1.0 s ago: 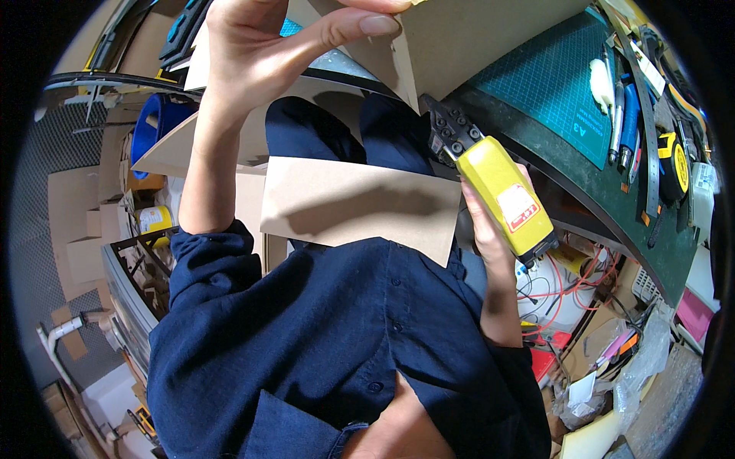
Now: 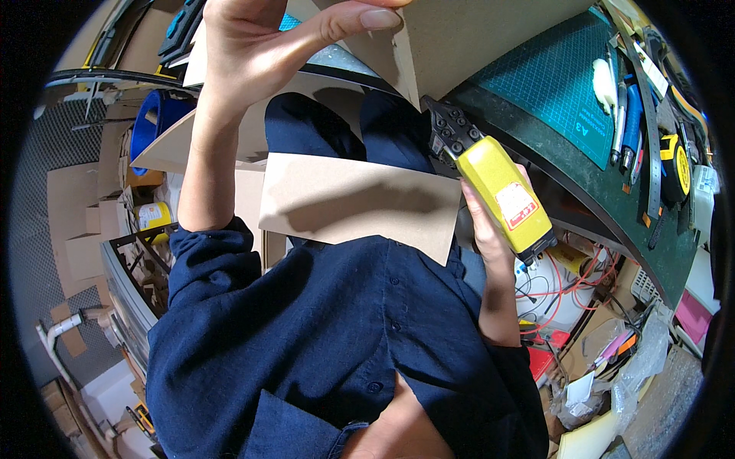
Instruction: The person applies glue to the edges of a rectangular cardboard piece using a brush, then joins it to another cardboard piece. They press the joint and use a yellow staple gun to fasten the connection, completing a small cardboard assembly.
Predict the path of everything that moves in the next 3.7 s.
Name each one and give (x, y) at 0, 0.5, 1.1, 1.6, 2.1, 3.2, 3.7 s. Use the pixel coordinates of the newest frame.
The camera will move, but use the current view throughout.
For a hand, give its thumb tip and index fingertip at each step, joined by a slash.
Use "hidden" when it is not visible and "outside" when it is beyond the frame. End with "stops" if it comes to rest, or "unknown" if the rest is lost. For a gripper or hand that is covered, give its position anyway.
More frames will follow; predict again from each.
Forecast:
yellow staple gun: (494, 184) (493, 182) (498, 181) (652, 342) (683, 299) (594, 232) (531, 179)
left hand: (373, 38)/(373, 8) (374, 40)/(373, 8) (368, 35)/(376, 7) (402, 45)/(425, 4) (408, 43)/(444, 15) (377, 24)/(408, 10) (366, 34)/(384, 12)
right hand: (460, 193)/(483, 164) (459, 191)/(482, 164) (464, 188)/(484, 168) (620, 329)/(627, 315) (672, 320)/(687, 311) (545, 244)/(582, 216) (476, 191)/(507, 158)

